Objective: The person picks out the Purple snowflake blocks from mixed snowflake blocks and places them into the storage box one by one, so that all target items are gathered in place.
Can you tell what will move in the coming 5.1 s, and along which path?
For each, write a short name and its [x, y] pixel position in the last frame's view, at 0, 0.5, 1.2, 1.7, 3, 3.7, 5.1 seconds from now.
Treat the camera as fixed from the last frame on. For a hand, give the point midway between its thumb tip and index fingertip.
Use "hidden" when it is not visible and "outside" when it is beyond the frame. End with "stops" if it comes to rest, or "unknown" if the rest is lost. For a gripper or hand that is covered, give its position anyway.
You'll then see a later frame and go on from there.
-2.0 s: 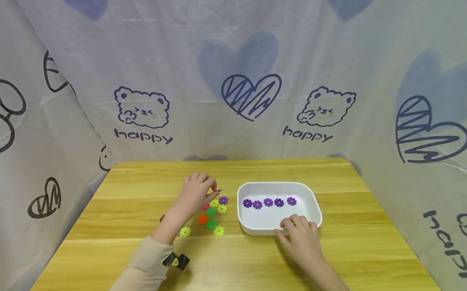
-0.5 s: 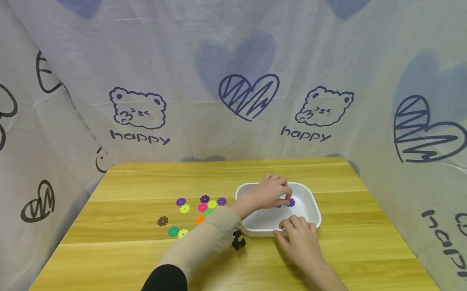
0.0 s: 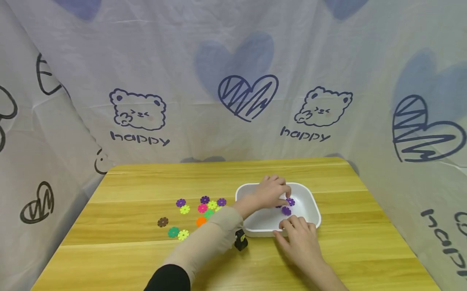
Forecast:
purple snowflake block: [181, 203] [181, 203] [181, 203] [181, 203] [181, 202] [181, 195] [252, 195]
left hand: [284, 198] [267, 198] [225, 194] [192, 184] [183, 198] [184, 193] [248, 194]

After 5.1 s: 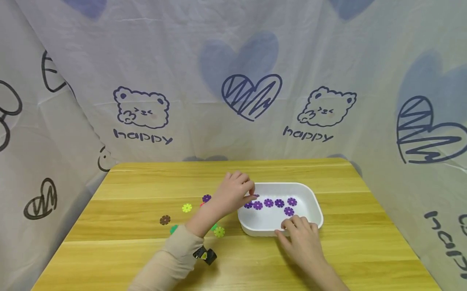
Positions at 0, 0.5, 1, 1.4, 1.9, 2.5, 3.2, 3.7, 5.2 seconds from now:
purple snowflake block: [255, 195] [271, 203] [273, 214] stops
dark purple snowflake block: [207, 198] [207, 198] [207, 198] [207, 198] [207, 198] [207, 198] [208, 197] [208, 196] [262, 211]
left hand: [251, 194] [267, 202] [272, 202] [262, 196] [235, 186] [209, 184] [207, 194] [207, 195] [258, 209]

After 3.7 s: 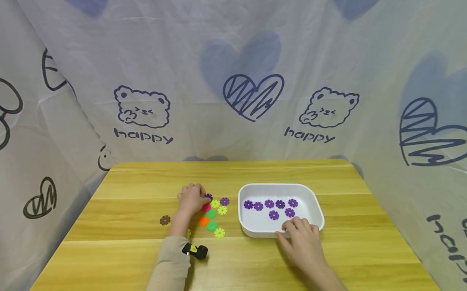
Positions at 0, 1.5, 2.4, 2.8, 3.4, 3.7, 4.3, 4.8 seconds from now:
dark purple snowflake block: [209, 196] [263, 212] [260, 216] stops
purple snowflake block: [224, 201] [224, 201] [225, 201] [225, 201] [227, 200] [232, 194] [264, 192] [289, 197]
left hand: [208, 195] [259, 210] [228, 191] [224, 199] [226, 199] [231, 194] [259, 193] [281, 197]

